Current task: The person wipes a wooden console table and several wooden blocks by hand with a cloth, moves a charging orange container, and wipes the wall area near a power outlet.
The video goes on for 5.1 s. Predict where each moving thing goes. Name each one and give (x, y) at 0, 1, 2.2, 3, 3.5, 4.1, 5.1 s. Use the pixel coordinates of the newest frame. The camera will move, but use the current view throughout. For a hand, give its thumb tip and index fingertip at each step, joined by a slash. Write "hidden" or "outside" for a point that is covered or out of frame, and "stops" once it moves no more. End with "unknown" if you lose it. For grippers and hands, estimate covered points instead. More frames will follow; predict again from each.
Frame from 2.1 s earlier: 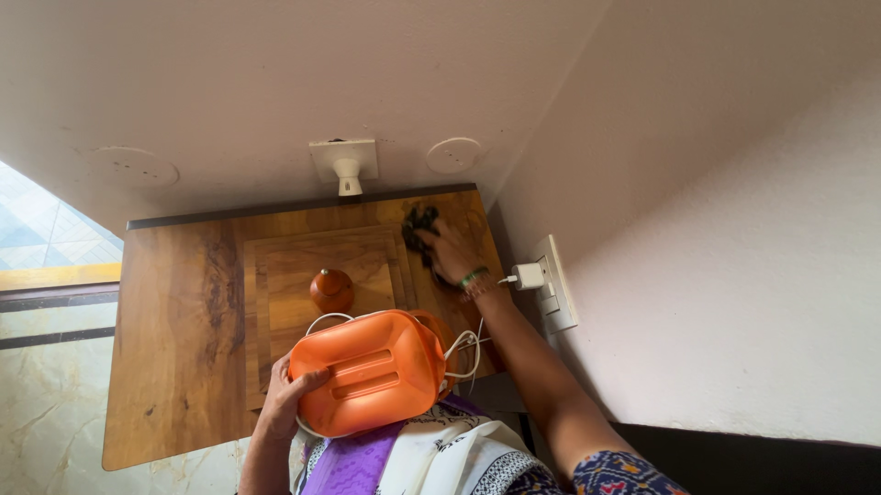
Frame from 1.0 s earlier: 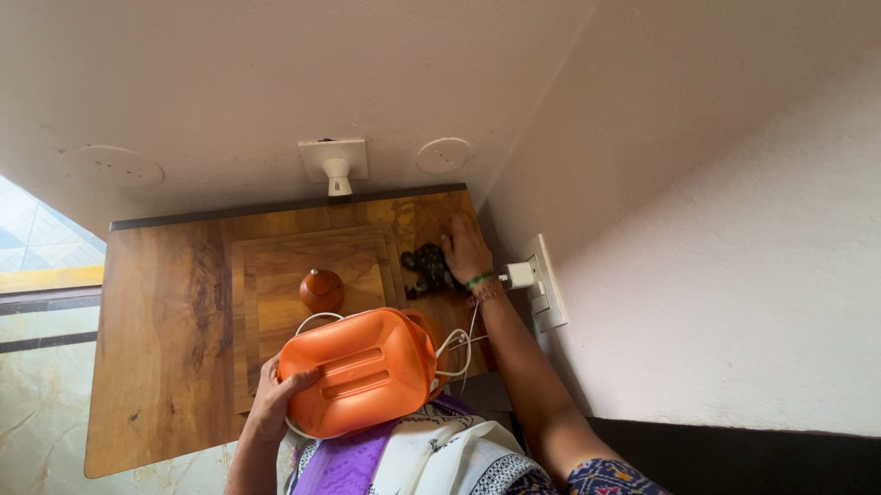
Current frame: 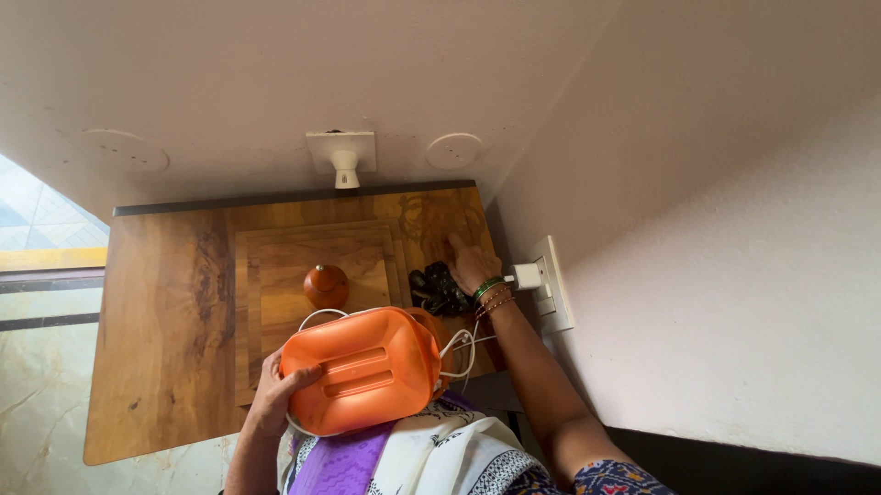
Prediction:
dark green patterned cloth: (438, 289) (440, 278) (453, 200) (436, 209) (415, 280) (459, 238) (463, 229)
right hand: (454, 260)/(453, 233) (448, 277)/(440, 249) (463, 194)/(461, 177) (443, 202)/(443, 181) (425, 285)/(420, 264) (448, 240)/(464, 207) (449, 232)/(464, 199)

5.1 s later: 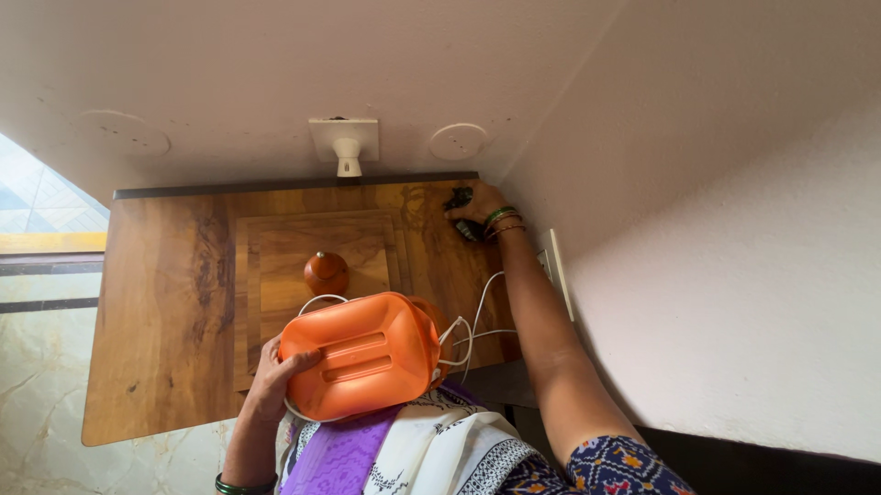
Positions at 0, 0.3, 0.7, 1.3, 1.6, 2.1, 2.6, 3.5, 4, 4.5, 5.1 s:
orange plastic container: (359, 355) (359, 357) (358, 358) (359, 358) (360, 358) (357, 358) (359, 356) (362, 359) (357, 360) (364, 348) (439, 217)
dark green patterned cloth: (464, 213) (465, 211) (463, 210) (466, 209) (469, 207) (465, 204) (423, 213) (421, 222) (510, 280) (518, 319) (507, 331)
left hand: (312, 354)/(322, 332) (312, 355)/(320, 333) (312, 355)/(321, 333) (312, 356)/(321, 332) (312, 356)/(321, 332) (312, 356)/(321, 332) (314, 355)/(323, 330) (316, 357)/(326, 331) (311, 358)/(319, 337) (317, 347)/(324, 337) (415, 241)/(392, 224)
right hand: (450, 217)/(464, 184) (455, 215)/(465, 184) (453, 216)/(465, 182) (452, 213)/(469, 180) (452, 209)/(470, 177) (457, 191)/(469, 178) (427, 225)/(428, 201) (438, 241)/(429, 216) (524, 267)/(506, 243) (530, 295)/(518, 293) (514, 311)/(521, 314)

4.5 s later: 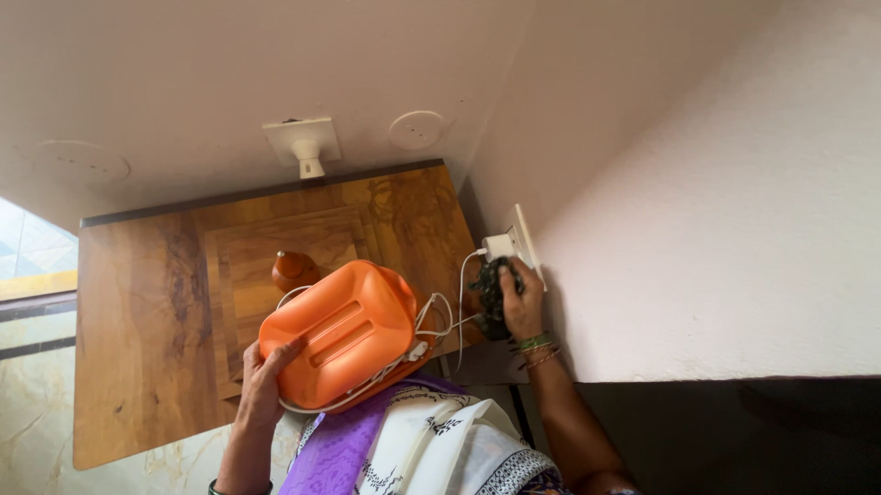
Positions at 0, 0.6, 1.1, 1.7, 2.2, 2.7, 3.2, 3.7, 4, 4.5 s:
orange plastic container: (339, 336) (398, 199) (428, 199) (423, 205) (421, 194) stops
dark green patterned cloth: (494, 294) (483, 306) (482, 303) (480, 301) (470, 272) (271, 265) (300, 267) (291, 232) (180, 236) (137, 245)
left hand: (293, 341)/(301, 331) (376, 224)/(356, 213) (424, 218)/(386, 226) (431, 235)/(381, 246) (354, 297)/(373, 284) (185, 355)/(206, 329) (141, 341)/(157, 324) (173, 319)/(173, 304) (139, 303)/(132, 275) (99, 232)/(101, 208)
right hand: (503, 269)/(493, 270) (488, 286)/(496, 288) (483, 283)/(492, 284) (484, 278)/(489, 275) (470, 273)/(493, 252) (264, 260)/(274, 236) (292, 274)/(293, 256) (307, 198)/(320, 211) (191, 246)/(219, 220) (338, 262)/(343, 254)

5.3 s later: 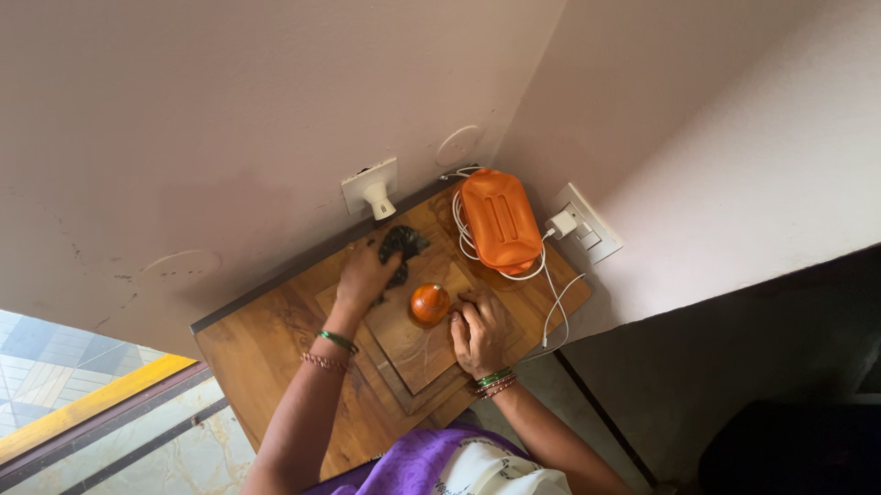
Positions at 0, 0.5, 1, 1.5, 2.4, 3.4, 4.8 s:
dark green patterned cloth: (399, 253) (321, 295) (318, 375) (343, 356) (303, 342) (373, 448) (466, 349)
left hand: (397, 257)/(384, 246) (306, 301)/(314, 275) (320, 393)/(295, 365) (350, 382)/(326, 352) (318, 362)/(304, 351) (396, 465)/(383, 461) (481, 364)/(465, 342)
right hand: (456, 314)/(457, 307) (451, 317)/(452, 311) (448, 322)/(451, 315) (449, 324)/(449, 318) (460, 357)/(463, 333) (564, 342)/(562, 324) (555, 341)/(550, 322)

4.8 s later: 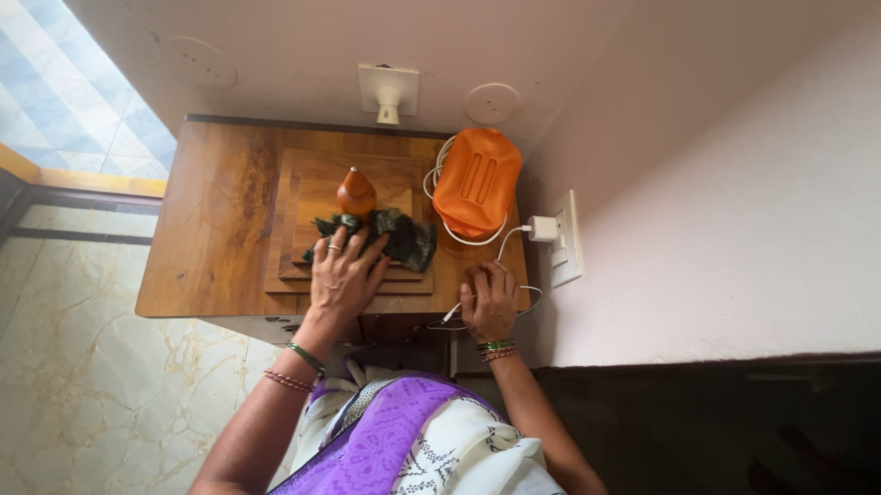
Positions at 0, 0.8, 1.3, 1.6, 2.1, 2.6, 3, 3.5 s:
dark green patterned cloth: (379, 239) (336, 168) (389, 177) (382, 174) (289, 187) (231, 243) (235, 204) (239, 134)
white charging cable: (530, 292) (530, 292) (530, 292) (530, 292) (530, 292) (530, 292) (494, 281) (508, 277)
left hand: (384, 260)/(382, 233) (304, 146)/(316, 140) (385, 157)/(372, 151) (381, 165)/(359, 153) (267, 160)/(257, 178) (260, 267)/(236, 252) (263, 218)/(244, 191) (262, 146)/(249, 120)
right hand: (464, 284)/(472, 271) (466, 283)/(473, 271) (467, 283)/(474, 271) (467, 284)/(473, 272) (471, 281)/(476, 270) (472, 277)/(477, 267) (485, 282)/(489, 260) (496, 274)/(507, 261)

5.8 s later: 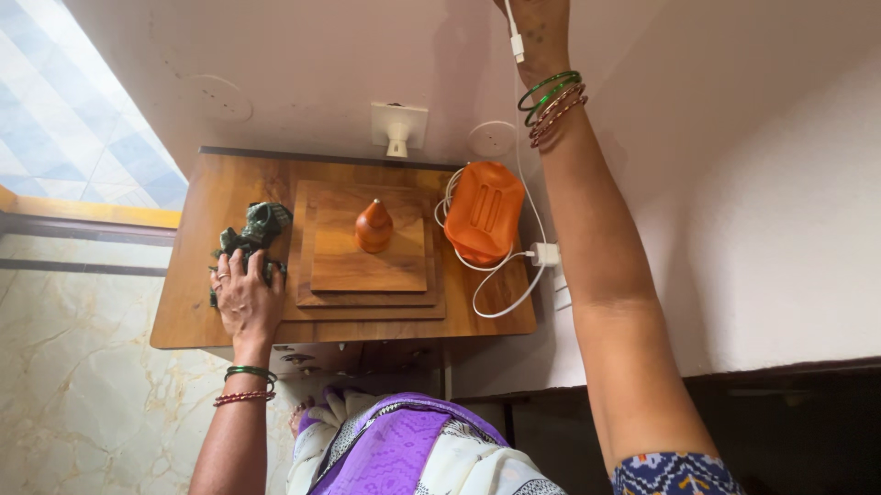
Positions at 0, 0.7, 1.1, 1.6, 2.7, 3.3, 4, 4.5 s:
dark green patterned cloth: (252, 239) (255, 243) (263, 231) (238, 260) stops
left hand: (274, 266)/(259, 251) (272, 263)/(260, 254) (278, 257)/(254, 229) (419, 318)/(430, 278) (492, 360)/(472, 327) (511, 427)/(512, 362) (315, 460)/(297, 429) (237, 447)/(223, 420)
right hand: outside (414, 192)/(406, 193) (316, 287)/(298, 266) (326, 293)/(296, 263) (330, 288)/(298, 261) (328, 289)/(297, 262) (327, 295)/(292, 268) (237, 290)/(227, 248)

